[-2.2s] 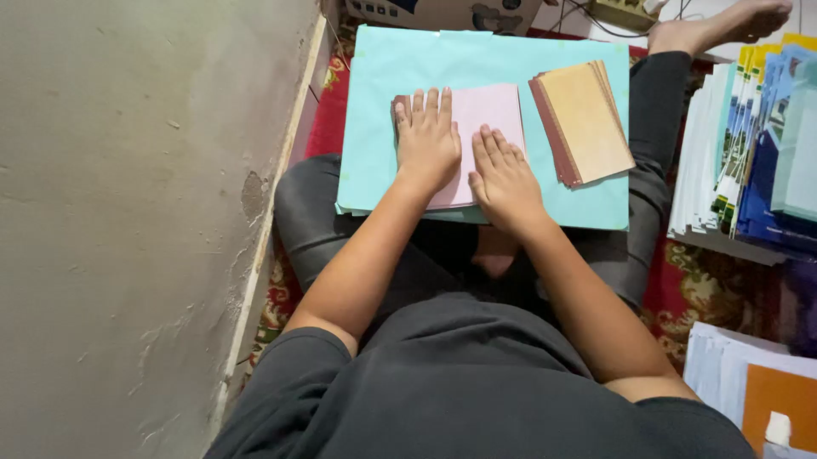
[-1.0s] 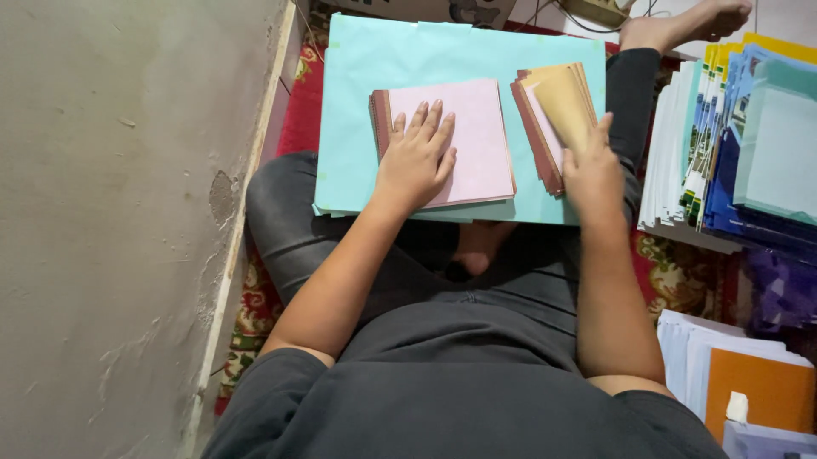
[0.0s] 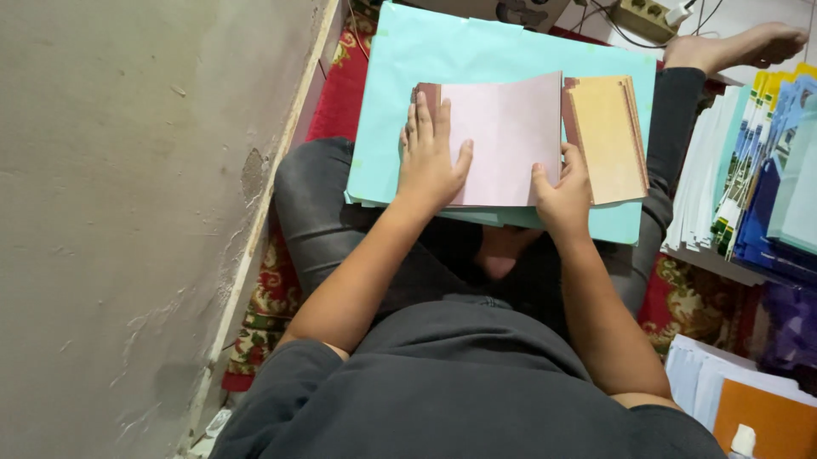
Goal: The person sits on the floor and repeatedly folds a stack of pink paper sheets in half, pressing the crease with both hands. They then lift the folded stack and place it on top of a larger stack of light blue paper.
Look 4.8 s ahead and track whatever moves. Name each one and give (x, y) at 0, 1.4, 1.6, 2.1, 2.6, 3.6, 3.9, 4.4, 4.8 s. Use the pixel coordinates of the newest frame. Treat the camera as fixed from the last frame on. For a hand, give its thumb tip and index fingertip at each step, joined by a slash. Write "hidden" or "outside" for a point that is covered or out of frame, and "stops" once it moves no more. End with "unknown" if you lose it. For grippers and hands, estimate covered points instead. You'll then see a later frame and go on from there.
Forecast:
left hand: (469, 144)/(445, 100) (474, 152)/(448, 109) (473, 151)/(449, 109) (475, 147)/(452, 110) (480, 113)/(472, 80) (476, 114)/(471, 84) (475, 114)/(470, 84) (473, 113)/(469, 84) (493, 156)/(500, 125)
right hand: (539, 165)/(550, 147) (476, 136)/(482, 95) (481, 181)/(484, 138) (506, 147)/(522, 110) (485, 180)/(491, 138) (487, 179)/(486, 138) (482, 130)/(481, 90) (494, 131)/(501, 97) (506, 134)/(521, 96)

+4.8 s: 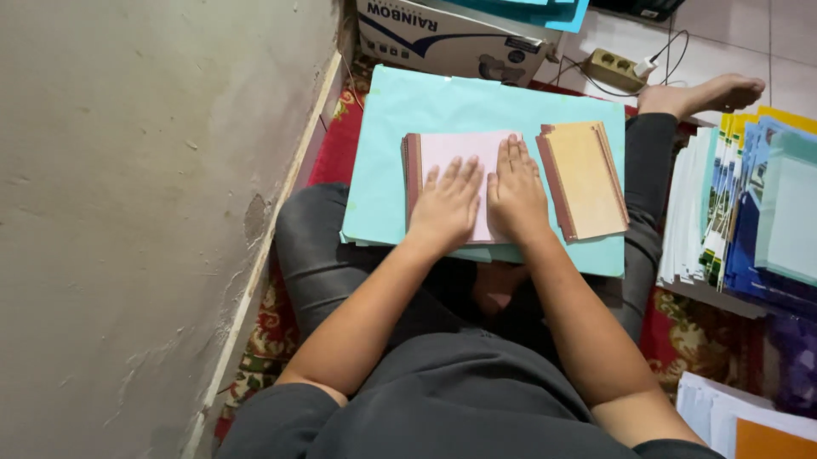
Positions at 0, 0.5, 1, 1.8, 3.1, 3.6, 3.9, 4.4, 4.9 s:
folded tan and pink paper sheet: (583, 181) (583, 181) (583, 181) (583, 176) (473, 181) (468, 182) stops
left hand: (478, 198)/(484, 170) (462, 182)/(458, 149) (487, 168)/(483, 136) (477, 204)/(480, 172) (448, 186)/(441, 158) (460, 200)/(442, 157) (464, 205)/(442, 155) (458, 194)/(440, 153) (455, 193)/(439, 154)
right hand: (491, 178)/(503, 144) (467, 168)/(467, 136) (493, 197)/(511, 163) (563, 202)/(615, 181) (523, 201)/(527, 192) (510, 211)/(539, 176) (471, 205)/(465, 169) (463, 184)/(468, 146) (477, 176)/(486, 144)

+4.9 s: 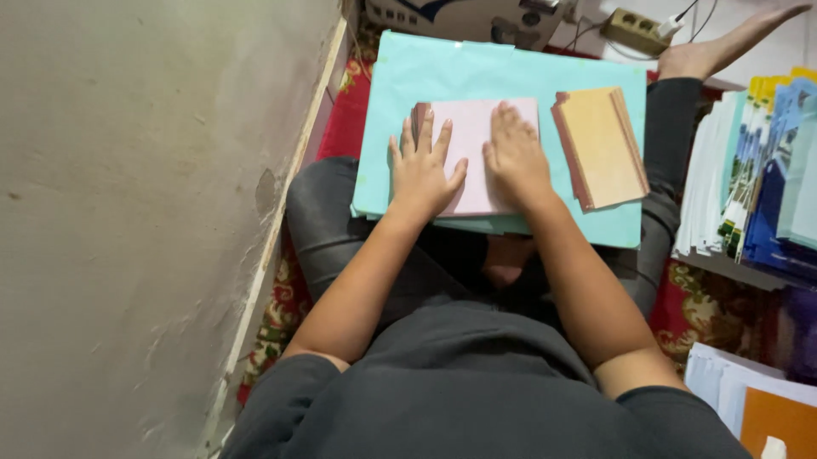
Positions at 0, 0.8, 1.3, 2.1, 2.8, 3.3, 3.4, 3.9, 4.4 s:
left hand: (464, 164)/(447, 124) (477, 133)/(479, 104) (476, 133)/(479, 103) (469, 134)/(463, 102) (470, 134)/(463, 101) (469, 132)/(464, 100) (469, 133)/(463, 101) (494, 160)/(497, 131) (505, 143)/(503, 106)
right hand: (486, 146)/(496, 112) (484, 163)/(486, 126) (489, 203)/(487, 163) (482, 155)/(484, 119) (491, 150)/(494, 114) (489, 184)/(492, 147) (487, 153)/(493, 119) (505, 185)/(514, 146) (506, 183)/(515, 146)

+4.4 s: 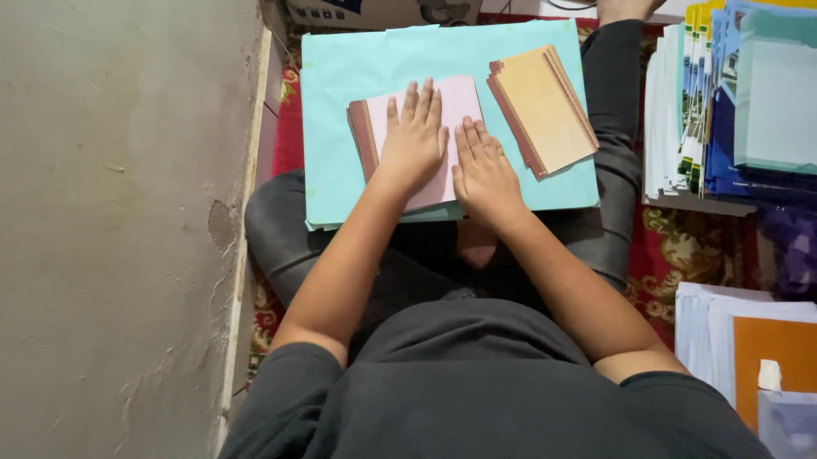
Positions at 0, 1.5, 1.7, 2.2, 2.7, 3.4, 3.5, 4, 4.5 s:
folded tan and pink paper sheet: (544, 111) (561, 66) (488, 81) (421, 142) stops
left hand: (446, 126)/(437, 89) (432, 172)/(436, 138) (371, 147)/(379, 114) (412, 157)/(386, 127) (426, 161)/(396, 125) (421, 160)/(398, 123) (420, 160)/(397, 124) (418, 160)/(400, 123) (417, 110)/(406, 80)
right hand: (456, 166)/(458, 127) (622, 94)/(626, 72) (543, 125)/(561, 90) (475, 165)/(490, 133) (466, 174)/(487, 130) (439, 178)/(421, 137) (426, 149)/(413, 108) (433, 164)/(430, 126) (434, 177)/(429, 135)

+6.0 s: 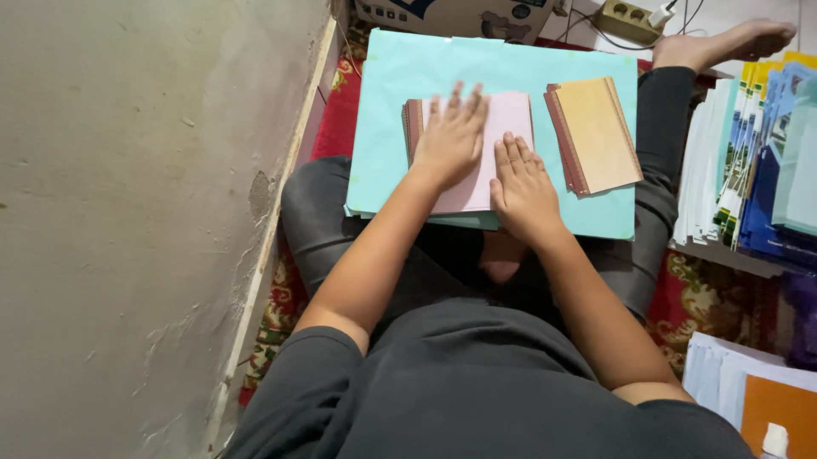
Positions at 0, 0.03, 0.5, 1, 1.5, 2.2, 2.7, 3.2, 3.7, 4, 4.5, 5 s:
folded tan and pink paper sheet: (596, 135) (596, 135) (596, 135) (592, 130) (597, 129) (479, 150) (473, 149) stops
left hand: (482, 130)/(487, 95) (483, 138)/(490, 104) (488, 146)/(491, 112) (491, 173)/(495, 139) (473, 158)/(486, 138) (412, 141)/(415, 116) (462, 166)/(444, 131) (468, 166)/(447, 128) (468, 168)/(451, 128) (467, 166)/(451, 127) (467, 165)/(452, 129) (465, 115)/(461, 89)
right hand: (494, 180)/(499, 142) (493, 181)/(498, 142) (490, 184)/(497, 145) (568, 165)/(624, 129) (638, 141)/(658, 105) (521, 175)/(529, 159) (517, 174)/(525, 155) (518, 176)/(525, 156) (480, 159)/(476, 125) (478, 186)/(470, 150) (497, 154)/(509, 120) (495, 159)/(508, 123)

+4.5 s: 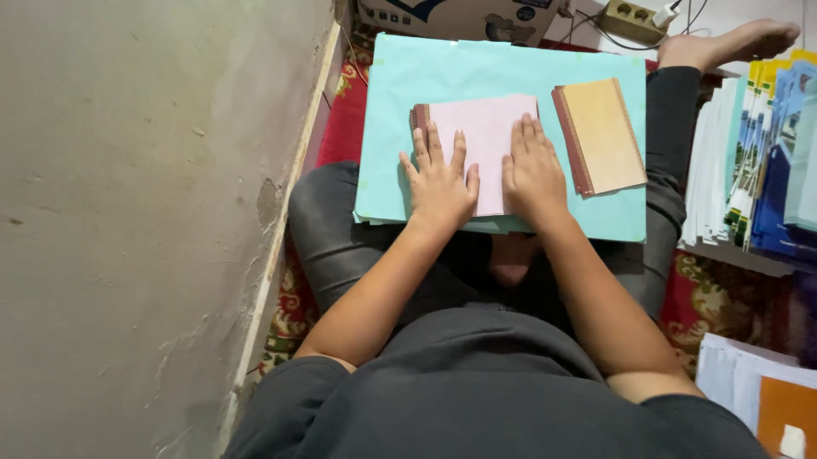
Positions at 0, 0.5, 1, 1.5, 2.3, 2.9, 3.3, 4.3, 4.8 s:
folded tan and pink paper sheet: (601, 136) (601, 136) (601, 136) (601, 136) (601, 136) (601, 136) (601, 136) (608, 156) (557, 110)
left hand: (476, 170)/(460, 134) (473, 120)/(468, 95) (475, 120)/(472, 103) (473, 121)/(470, 103) (479, 153)/(470, 119) (477, 155)/(468, 119) (490, 157)/(490, 123) (466, 140)/(473, 118) (396, 136)/(404, 114)
right hand: (505, 159)/(516, 124) (504, 163)/(516, 128) (478, 157)/(479, 119) (493, 142)/(499, 109) (487, 180)/(485, 140) (487, 176)/(487, 138) (498, 158)/(507, 120) (635, 177)/(652, 158) (599, 144)/(621, 121)

